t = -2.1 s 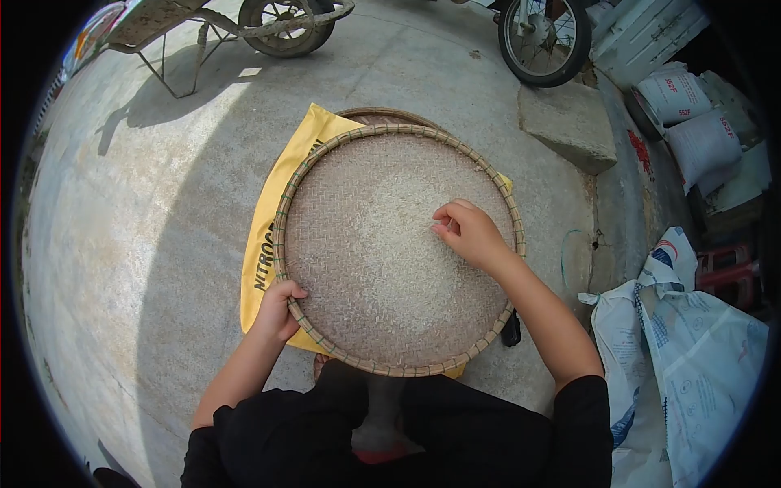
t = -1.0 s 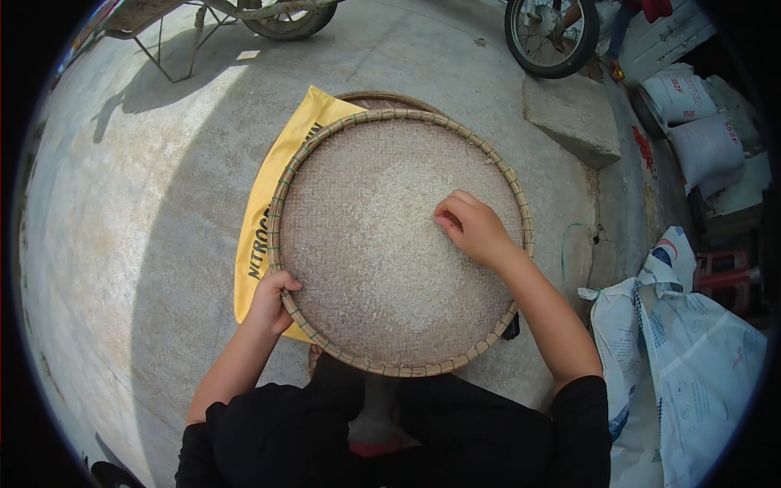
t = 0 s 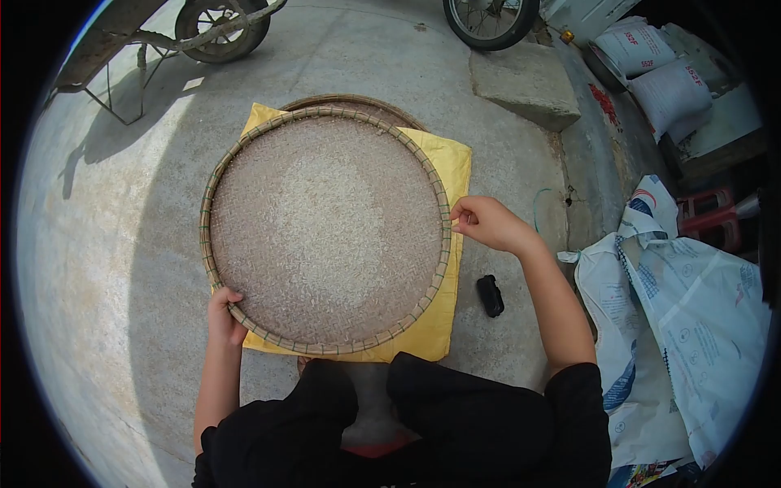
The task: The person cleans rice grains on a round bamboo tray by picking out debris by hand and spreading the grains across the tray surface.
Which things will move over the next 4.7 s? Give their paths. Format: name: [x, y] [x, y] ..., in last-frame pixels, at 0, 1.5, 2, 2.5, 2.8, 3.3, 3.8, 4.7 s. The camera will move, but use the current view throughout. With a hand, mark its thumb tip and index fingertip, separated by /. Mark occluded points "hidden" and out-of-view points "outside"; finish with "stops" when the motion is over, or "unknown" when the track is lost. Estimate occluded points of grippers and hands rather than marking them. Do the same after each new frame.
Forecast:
round woven bamboo tray with rice: [326, 232] [348, 245] [336, 242] [337, 240] [339, 241] [333, 238] [340, 239] [341, 241]
right hand: [459, 232]/[458, 225] [413, 220]/[414, 219] [441, 257]/[442, 245] [394, 246]/[398, 242] [392, 247]/[397, 242] [461, 259]/[465, 251] [397, 227]/[401, 223] [403, 228]/[404, 225]

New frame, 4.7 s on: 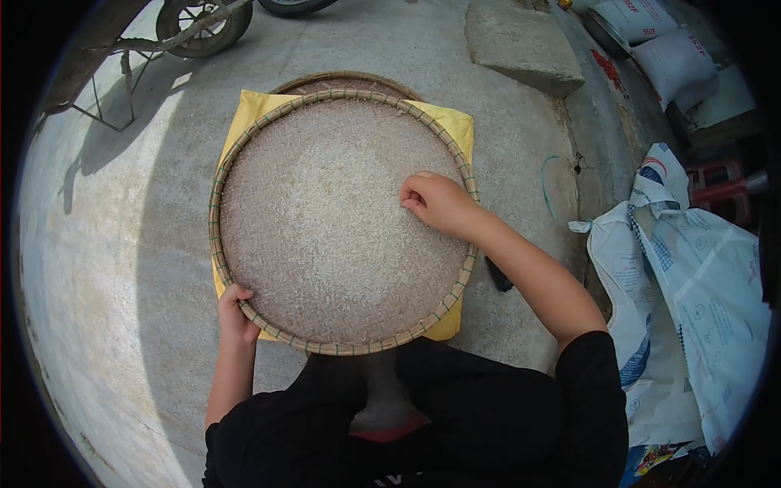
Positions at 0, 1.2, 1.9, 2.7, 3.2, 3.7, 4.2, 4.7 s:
right hand: [408, 204]/[409, 201] [390, 213]/[391, 204] [398, 212]/[401, 209] [397, 226]/[400, 217] [397, 233]/[396, 227] [468, 233]/[470, 225] [386, 247]/[386, 237] [387, 255]/[388, 251]

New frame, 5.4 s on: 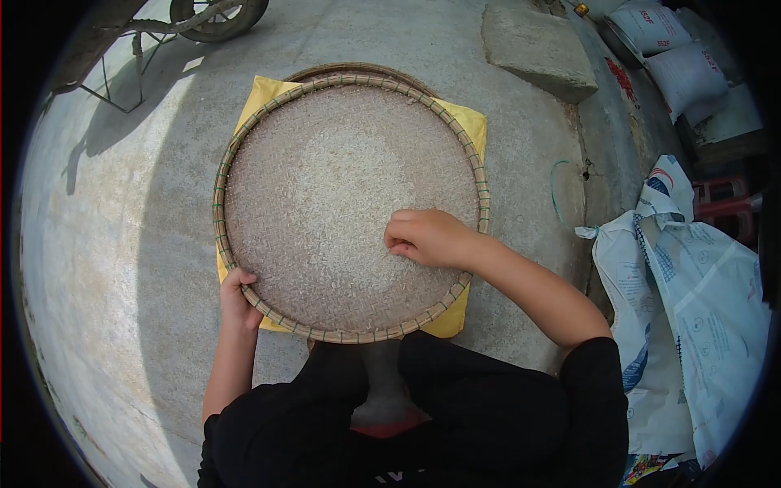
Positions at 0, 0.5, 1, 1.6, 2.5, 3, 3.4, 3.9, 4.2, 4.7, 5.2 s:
round woven bamboo tray with rice: [351, 209] [349, 211] [349, 210] [350, 213] [335, 209] [345, 208] stops
right hand: [397, 251]/[396, 245] [408, 243]/[410, 239] [395, 249]/[398, 247] [395, 252]/[397, 250] [464, 238]/[466, 234] [387, 239]/[393, 235] [390, 240]/[395, 237] [391, 241]/[396, 238] [445, 240]/[447, 233] [383, 250]/[382, 242] [384, 250]/[383, 245]

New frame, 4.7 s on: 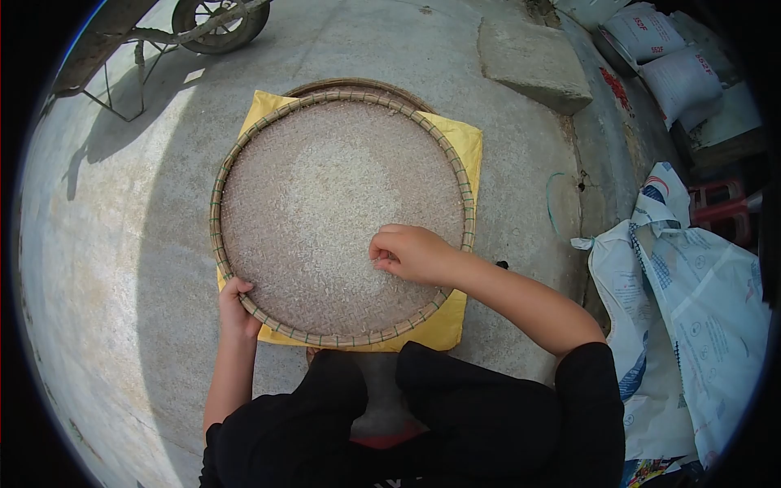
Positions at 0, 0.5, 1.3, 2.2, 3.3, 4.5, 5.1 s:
round woven bamboo tray with rice: [342, 218] [344, 221] [336, 220] [337, 217] [363, 228] [379, 231] [368, 230]
left hand: [247, 283]/[253, 259] [250, 284]/[257, 260] [248, 286]/[253, 263] [247, 284]/[253, 260] [266, 273]/[278, 254] [425, 289]/[437, 249] [361, 197]/[348, 161]
right hand: [380, 265]/[379, 257] [381, 264]/[380, 260] [463, 265]/[464, 259] [397, 289]/[401, 283] [475, 193]/[467, 197] [493, 230]/[476, 229] [489, 225]/[471, 223]

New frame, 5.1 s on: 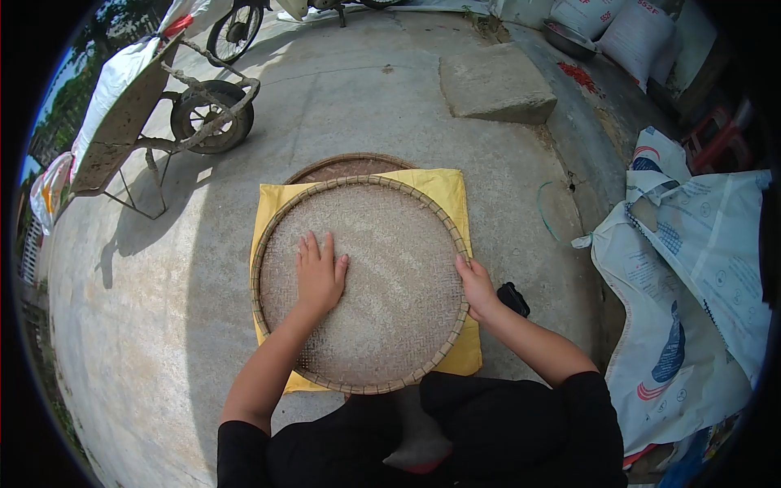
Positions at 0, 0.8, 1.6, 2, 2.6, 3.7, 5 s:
round woven bamboo tray with rice: [360, 284] [382, 263] [383, 265] [380, 261] [377, 270] [359, 326] [378, 298]
left hand: [347, 260]/[332, 234] [392, 334]/[391, 303] [388, 346]/[389, 317] [295, 287]/[297, 281] [312, 337]/[321, 314] [316, 344]/[323, 331] [318, 340]/[327, 333]
right hand: [458, 256]/[446, 258] [476, 250]/[464, 254] [478, 253]/[465, 257] [483, 242]/[469, 246] [432, 250]/[433, 237] [603, 197]/[526, 200] [533, 211]/[501, 216]

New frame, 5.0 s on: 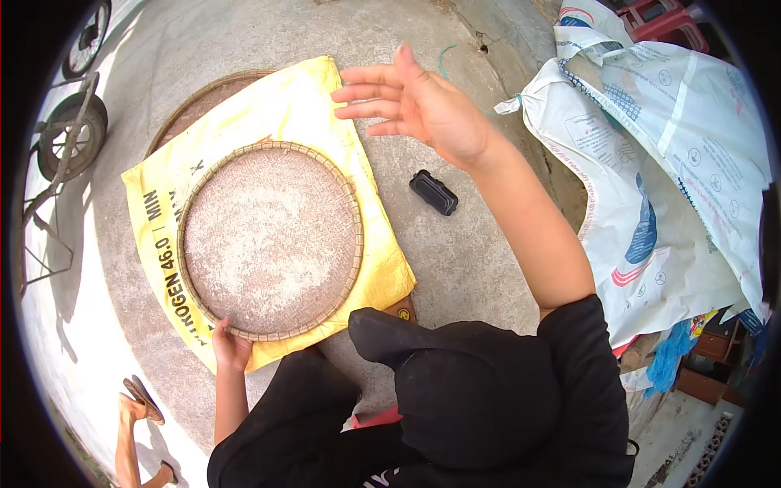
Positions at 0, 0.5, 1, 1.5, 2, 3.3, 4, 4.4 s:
round woven bamboo tray with rice: [270, 240] [266, 242] [257, 246] [250, 222] [265, 251] [235, 240] stops
left hand: [225, 318]/[234, 303] [229, 327]/[237, 317] [232, 327]/[230, 310] [209, 326]/[209, 299] [200, 303]/[209, 293] [188, 321]/[196, 305] stops
right hand: [396, 60]/[352, 88] [432, 220]/[443, 181] [431, 207]/[449, 172] [418, 147]/[422, 138] [344, 165]/[347, 162] [243, 231]/[243, 217] [231, 275]/[221, 250] [247, 172]/[244, 125]

